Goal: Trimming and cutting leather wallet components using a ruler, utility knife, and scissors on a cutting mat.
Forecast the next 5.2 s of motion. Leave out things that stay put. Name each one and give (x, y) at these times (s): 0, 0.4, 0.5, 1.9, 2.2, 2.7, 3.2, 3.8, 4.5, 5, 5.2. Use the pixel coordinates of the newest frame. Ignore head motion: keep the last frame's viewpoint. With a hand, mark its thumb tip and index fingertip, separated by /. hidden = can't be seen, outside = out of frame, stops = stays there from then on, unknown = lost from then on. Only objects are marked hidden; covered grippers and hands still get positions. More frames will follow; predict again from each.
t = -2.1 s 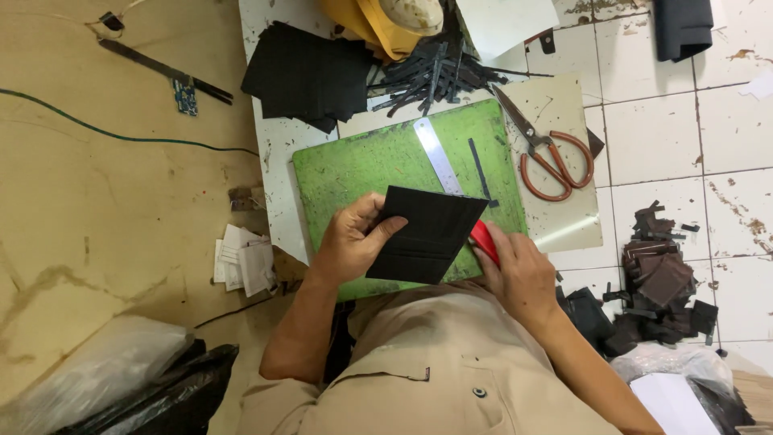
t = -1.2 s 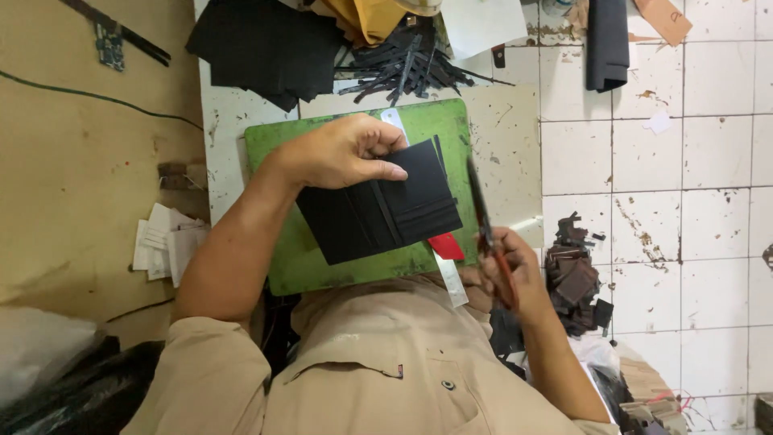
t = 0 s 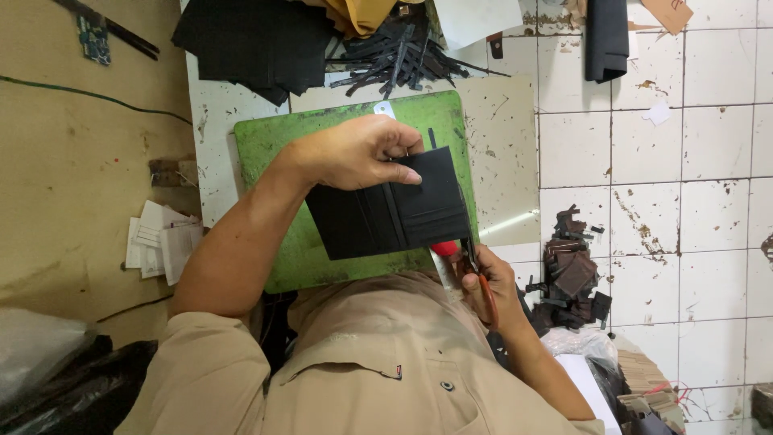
black leather wallet panel: (389, 208) (389, 213) (390, 215) (449, 205) (479, 210) (457, 214) (385, 200) (350, 170) (358, 186) stops
scissors with orange-brown handles: (473, 260) (476, 255) (476, 255) (493, 145) (493, 145) (493, 145) (493, 145) (496, 149) (463, 200) stops
left hand: (423, 188)/(411, 179) (423, 193)/(412, 184) (423, 195)/(413, 187) (409, 174)/(420, 178) (414, 173)/(435, 185) (430, 197)/(434, 188) (439, 270)/(432, 247) (371, 199)/(359, 174) (382, 232)/(359, 188) (382, 224)/(361, 180) (384, 227)/(362, 181)
right hand: (465, 275)/(454, 265) (472, 270)/(453, 262) (471, 268)/(452, 264) (485, 217)/(485, 200) (513, 210)/(514, 194) (482, 230)/(489, 214) (446, 216)/(450, 195) (496, 176)/(508, 145) (457, 222)/(437, 199) (453, 216)/(440, 172) (453, 217)/(441, 168)

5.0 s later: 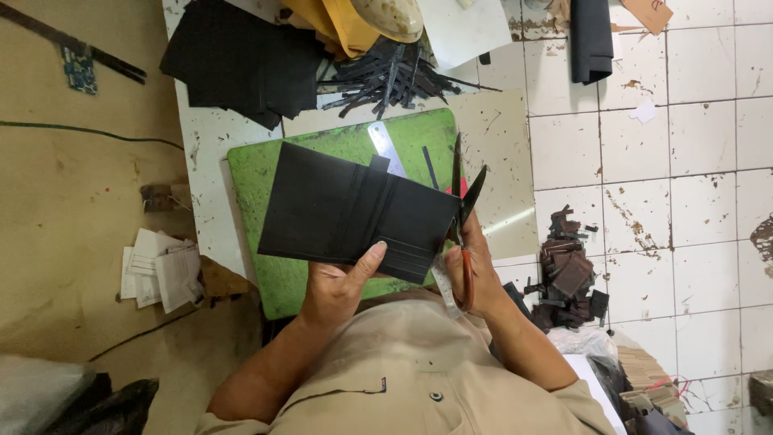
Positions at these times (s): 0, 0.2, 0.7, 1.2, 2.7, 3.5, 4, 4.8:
black leather wallet panel: (359, 213) (359, 213) (358, 212) (356, 211) (341, 200) (378, 233) (390, 250) (388, 251)
left hand: (381, 249)/(357, 205) (383, 251)/(358, 206) (369, 246)/(359, 212) (379, 248)/(361, 207) (355, 237)/(349, 199) (368, 213)/(361, 187) (376, 236)/(369, 217) (379, 238)/(374, 222)
right hand: (453, 242)/(437, 196) (453, 244)/(438, 192) (454, 242)/(436, 196) (455, 243)/(434, 193) (458, 258)/(443, 238) (465, 234)/(442, 220) (454, 246)/(434, 196) (451, 247)/(442, 187)

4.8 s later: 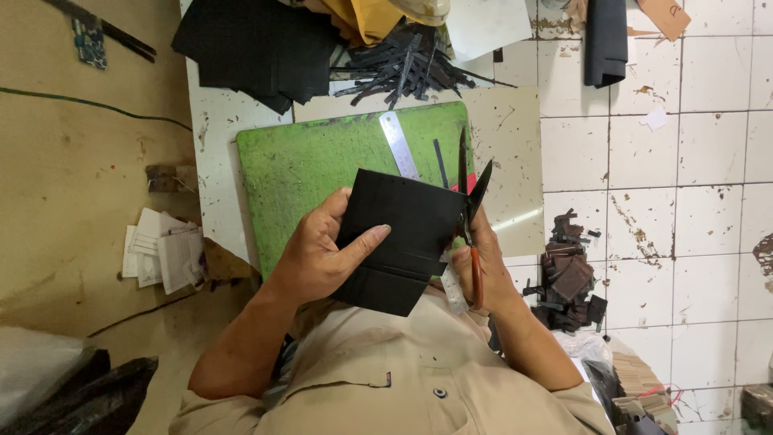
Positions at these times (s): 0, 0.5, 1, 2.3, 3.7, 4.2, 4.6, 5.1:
black leather wallet panel: (397, 242) (397, 243) (398, 243) (384, 241) (380, 240) (393, 243) stops
right hand: (460, 241)/(454, 181) (462, 245)/(449, 186) (468, 248)/(440, 198) (472, 262)/(454, 243) (476, 264)/(450, 238) (485, 262)/(440, 213) (474, 257)/(442, 205) (471, 257)/(437, 213)

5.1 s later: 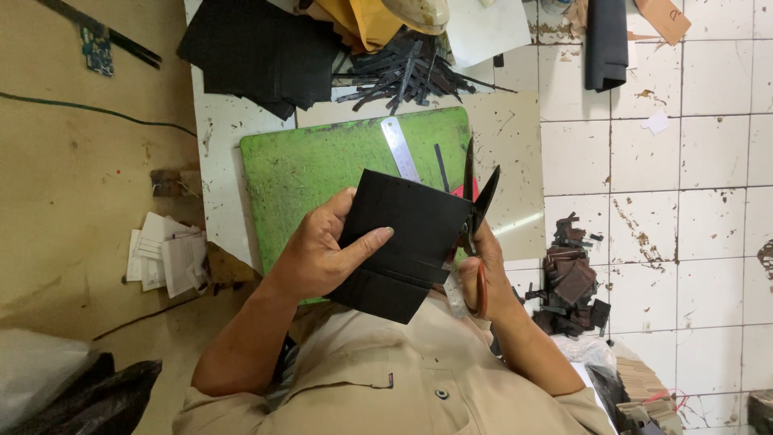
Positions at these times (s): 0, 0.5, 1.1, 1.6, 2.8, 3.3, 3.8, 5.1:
black leather wallet panel: (399, 245) (395, 244) (385, 249) (385, 249) (358, 237) (449, 218) (678, 180) hidden
scissors with orange-brown handles: (472, 231) (477, 229) (477, 239) (478, 241) (494, 132) stops
red utility knife: (461, 191) (461, 191) (461, 191) (461, 191) (461, 191) (461, 191) (461, 191) (441, 258)
steel ruler: (406, 167) (406, 167) (406, 167) (406, 167) (406, 167) (406, 167) (406, 167) (415, 203)
left hand: (394, 234)/(391, 215) (386, 231)/(385, 212) (381, 234)/(380, 215) (381, 238)/(382, 218) (342, 215)/(337, 194) (439, 205)/(437, 184) (417, 222)/(417, 220) (444, 157)/(450, 144)
right hand: (472, 260)/(438, 216) (480, 257)/(456, 235) (478, 277)/(455, 243) (479, 275)/(454, 242) (490, 150)/(502, 123) (464, 235)/(476, 208) (699, 186)/(721, 183) (434, 277)/(456, 253)

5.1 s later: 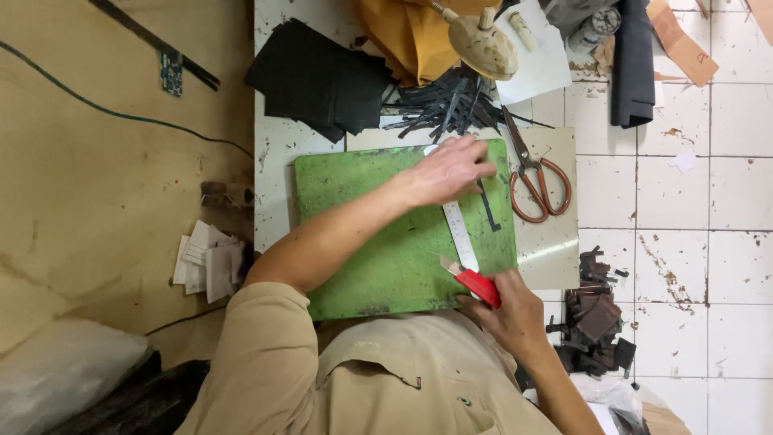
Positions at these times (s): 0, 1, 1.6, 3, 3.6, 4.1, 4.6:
black leather wallet panel: (338, 87) (339, 91) (412, 231) (405, 213) stops
red utility knife: (476, 284) (521, 339) (516, 325) (495, 313) stops
steel ruler: (459, 230) (504, 247) (517, 240) (497, 218) (499, 216) (498, 216) (495, 211)
left hand: (477, 188)/(484, 177) (349, 102)/(338, 39) (413, 202)/(411, 197) (473, 216)/(472, 184) (476, 216)/(471, 183) (487, 240)/(469, 185) (485, 244)/(469, 188)
right hand: (462, 303)/(486, 281) (506, 337)/(518, 338) (495, 325)/(519, 297) (483, 320)/(495, 285) stops

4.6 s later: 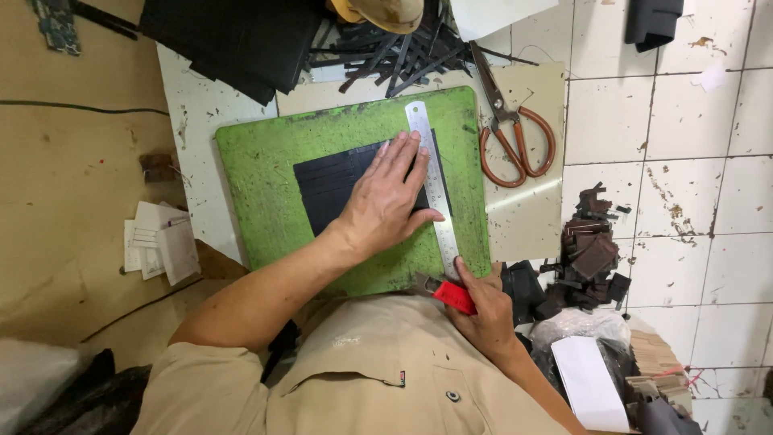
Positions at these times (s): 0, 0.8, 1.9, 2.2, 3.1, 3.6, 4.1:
red utility knife: (453, 296) (456, 295) (451, 198) (464, 259) (452, 208) (508, 259) (455, 308)
steel ruler: (438, 201) (436, 196) (438, 209) (438, 212) (439, 213) (441, 218) (433, 219)
left hand: (447, 220)/(427, 154) (443, 220)/(426, 155) (440, 210)/(426, 153) (442, 220)/(427, 154) (442, 218)/(426, 155) (440, 216)/(426, 156) (438, 156)/(423, 152)
right hand: (447, 295)/(458, 260) (455, 293)/(458, 260) (448, 235)/(450, 192) (461, 292)/(461, 253) (453, 248)/(454, 202) (493, 280)/(515, 246) (446, 314)/(458, 301)

